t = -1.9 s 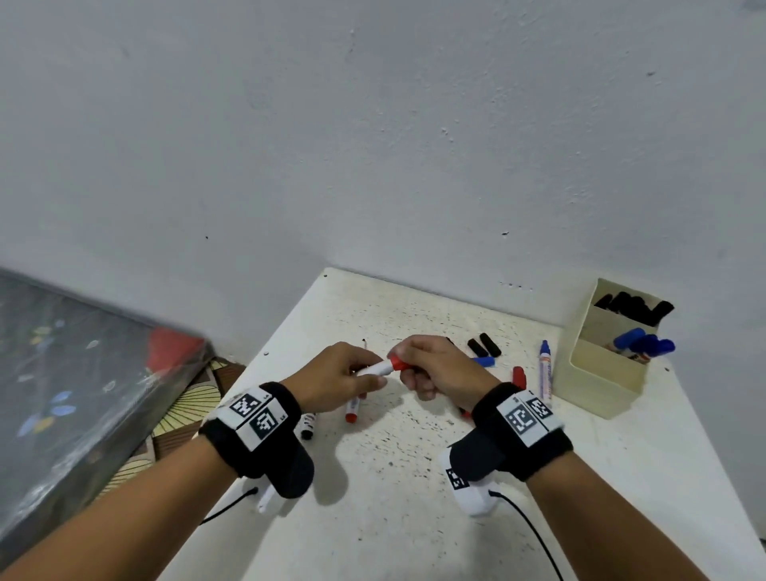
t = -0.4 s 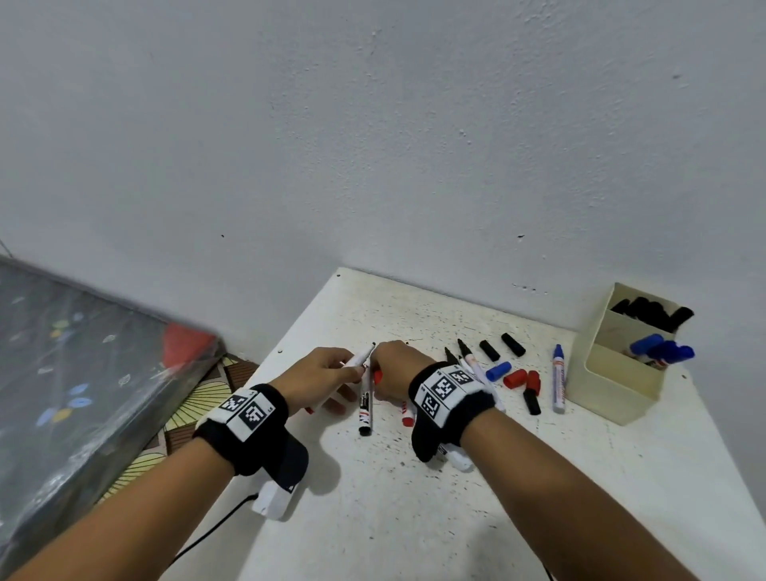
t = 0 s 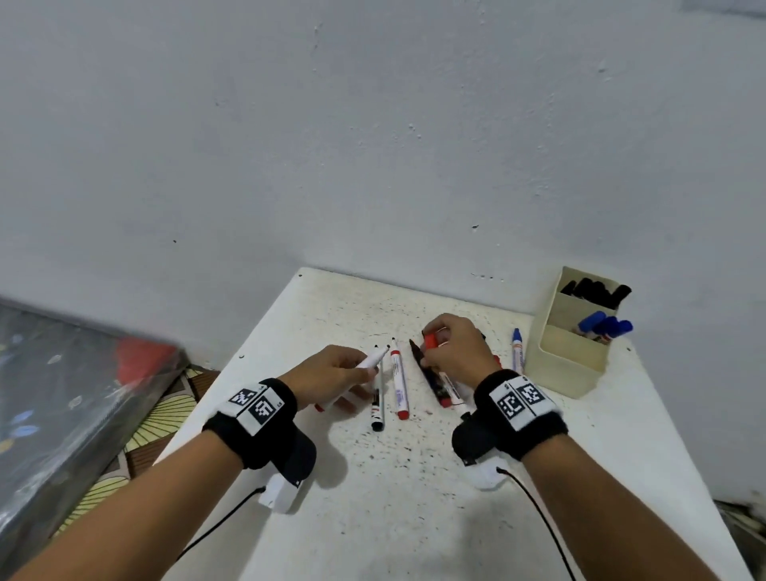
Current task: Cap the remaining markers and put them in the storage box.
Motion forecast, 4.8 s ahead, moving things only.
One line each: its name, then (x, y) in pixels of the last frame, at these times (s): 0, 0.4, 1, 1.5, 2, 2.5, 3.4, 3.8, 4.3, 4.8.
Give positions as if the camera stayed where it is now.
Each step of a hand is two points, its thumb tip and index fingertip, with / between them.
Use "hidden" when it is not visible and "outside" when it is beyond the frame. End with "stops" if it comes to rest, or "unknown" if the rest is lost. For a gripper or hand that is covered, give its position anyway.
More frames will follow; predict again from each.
white marker with red end: (366, 363) (411, 367) (394, 369) (386, 365) (399, 364) (402, 366) (425, 366) (417, 366) (404, 361) (397, 352)
red marker cap: (430, 341) (459, 350) (454, 355) (470, 345) stops
red marker cap: (478, 364) (478, 364) (478, 364) (478, 364) (477, 360) (418, 357) (453, 353) (436, 360) (484, 355) hidden
left hand: (376, 371)/(372, 382) (417, 376)/(419, 381) (397, 380)/(391, 390) (391, 375)/(385, 385) (403, 373)/(394, 384) (410, 374)/(404, 387) (431, 375)/(429, 387) (428, 376)/(422, 387) (408, 371)/(400, 384) (402, 358)/(395, 374)
right hand: (428, 357)/(425, 337) (437, 351)/(456, 344) (446, 363)/(454, 350) (499, 361)/(490, 342) (483, 352)/(487, 342) (425, 352)/(430, 347) (461, 351)/(462, 344) (442, 355)/(446, 349) (495, 345)/(496, 339) (466, 370)/(478, 354)

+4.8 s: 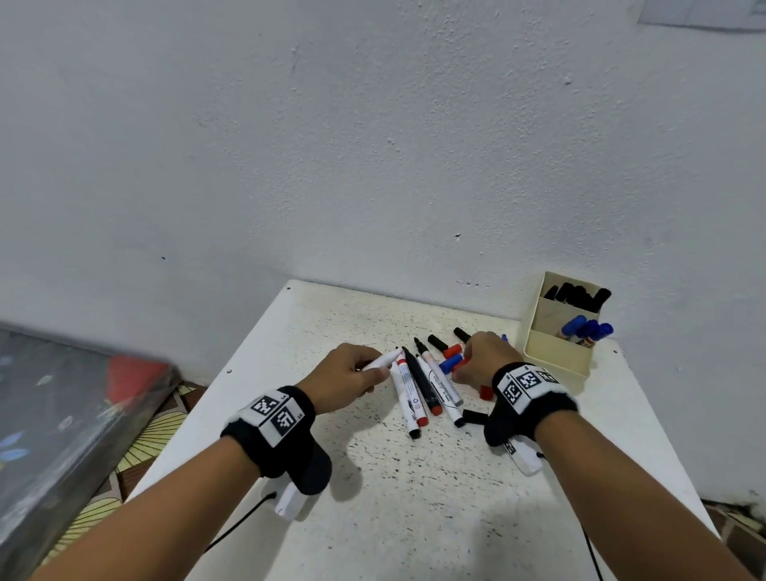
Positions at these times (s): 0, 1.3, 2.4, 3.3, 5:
white marker with red end: (381, 362) (393, 368) (397, 362) (402, 372) (402, 361)
red marker cap: hidden (408, 362) (469, 372) stops
red marker cap: (486, 392) (486, 392) (486, 392) (433, 358) (430, 358)
left hand: (386, 368)/(379, 384) (402, 374)/(392, 387) (403, 372)/(396, 383) (413, 381)/(409, 390) (416, 370)/(393, 380)
right hand: (452, 377)/(464, 361) (411, 355)/(425, 351) (471, 370)/(459, 355) (420, 368)/(435, 352) (426, 360)/(423, 353)

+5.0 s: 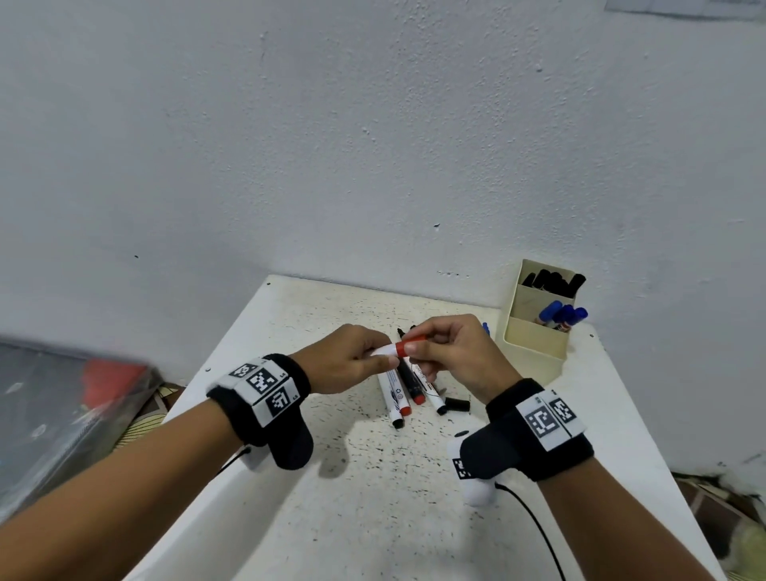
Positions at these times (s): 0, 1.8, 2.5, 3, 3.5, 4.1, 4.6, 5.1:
white marker with red end: (385, 352) (560, 353) stops
pale pink marker with black tip: (422, 356) (422, 356) (422, 356) (422, 356) (405, 324) (314, 324) (355, 334) (364, 337)
red marker cap: (409, 347) (573, 346) stops
black marker cap: (419, 333) (419, 333) (419, 333) (419, 333) (419, 333) (415, 331) (403, 312) (414, 330)
black marker cap: (457, 405) (457, 405) (448, 364) hidden hidden hidden hidden hidden
left hand: (396, 361)/(374, 371) (279, 338)/(285, 322) (384, 359)/(387, 360) (367, 385)/(369, 383) (387, 349)/(387, 358) (323, 342)/(323, 354) (365, 348)/(351, 361) (368, 351)/(351, 362)
right hand: (406, 349)/(403, 343) (466, 416)/(469, 393) (447, 370)/(459, 373) (434, 357)/(435, 360) (416, 356)/(424, 366) (428, 350)/(428, 340) (406, 309)/(409, 304) (420, 330)/(416, 324)

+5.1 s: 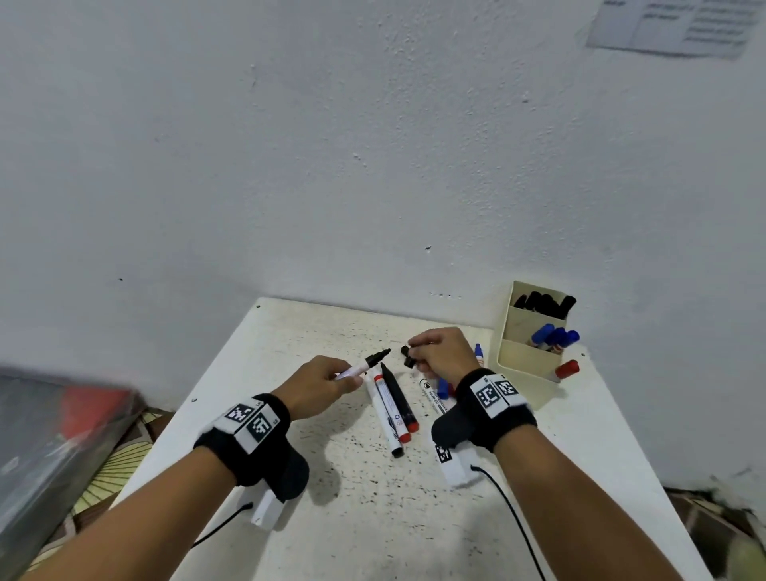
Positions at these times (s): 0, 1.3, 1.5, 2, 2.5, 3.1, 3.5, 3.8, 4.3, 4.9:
pale pink marker with black tip: (358, 369) (339, 386) (340, 386) (344, 390) (342, 387) (342, 390) (342, 380) (333, 377) (343, 383) (346, 379)
black marker cap: (408, 355) (363, 372) (367, 368) (388, 362) stops
black marker cap: (435, 351) (435, 351) (434, 350) (429, 348) (391, 357) (365, 378) (364, 369) (430, 372) hidden hidden
black marker cap: hidden hidden (409, 394) (409, 394) (409, 394) (409, 394) (409, 394) (409, 394) (409, 387) (371, 359)
left hand: (361, 378)/(345, 390) (339, 392)/(327, 404) (340, 391)/(327, 405) (344, 393)/(328, 409) (342, 390)/(331, 406) (342, 393)/(329, 408) (346, 379)/(334, 400) (334, 379)/(327, 398) (343, 385)/(336, 402) (348, 376)/(346, 399)
right hand: (414, 354)/(409, 348) (360, 363)/(369, 368) (371, 359)/(375, 358) (431, 342)/(432, 337) (398, 348)/(397, 348) (368, 369)/(370, 379) (370, 354)/(373, 367) (426, 358)/(417, 353) (417, 397)/(406, 385) (373, 360)/(382, 355)

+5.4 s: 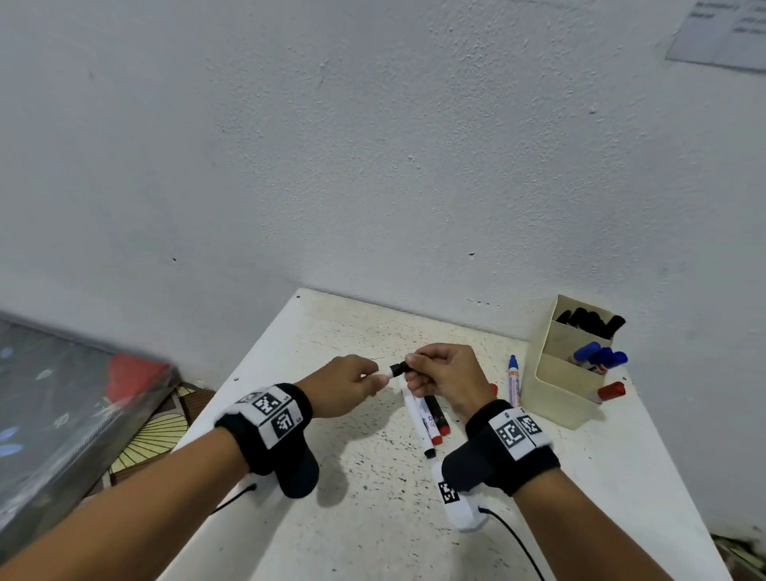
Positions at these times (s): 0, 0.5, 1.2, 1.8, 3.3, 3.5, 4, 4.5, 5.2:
pale pink marker with black tip: (383, 375) (365, 384) (369, 382) (371, 381) (371, 368) (375, 369) (392, 359) (493, 343) (611, 325)
black marker cap: (422, 364) (422, 364) (404, 359) (400, 369) (406, 347) (392, 362) (409, 348) (505, 334) (616, 317)
black marker cap: (402, 367) (448, 401) stops
left hand: (389, 374)/(368, 394) (371, 385)/(353, 404) (374, 384)/(355, 400) (377, 378)/(360, 400) (379, 365)/(365, 389) (382, 367)/(367, 392) (402, 359)/(397, 378) unknown
right hand: (408, 357)/(407, 361) (442, 361)/(437, 355) (411, 354)/(409, 355) (405, 379)/(398, 366) (417, 341)/(411, 339) (402, 359)/(399, 355) (412, 347)/(413, 336) unknown

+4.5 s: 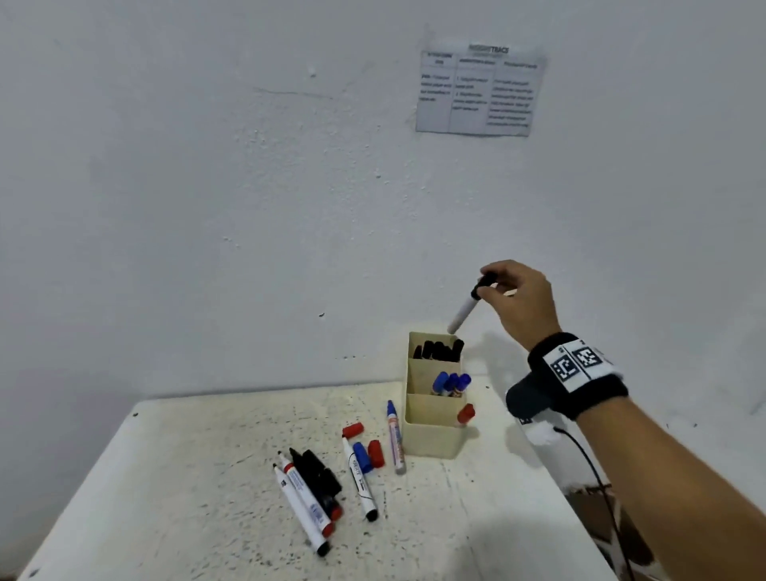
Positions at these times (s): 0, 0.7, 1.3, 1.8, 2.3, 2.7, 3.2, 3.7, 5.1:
pale pink marker with black tip: (352, 407) (455, 349) stops
white marker with black end: (359, 479) (359, 479) (359, 479) (321, 452) (233, 484) (239, 487) (246, 499) (272, 475) (250, 473)
black marker cap: (361, 392) (457, 340) stops
black marker cap: (329, 482) (329, 482) (329, 482) (329, 482) (329, 482) (329, 482) (330, 477) (297, 437) (299, 428)
blue marker cap: (363, 456) (363, 456) (363, 456) (363, 456) (359, 457) (333, 432) hidden hidden (349, 466)

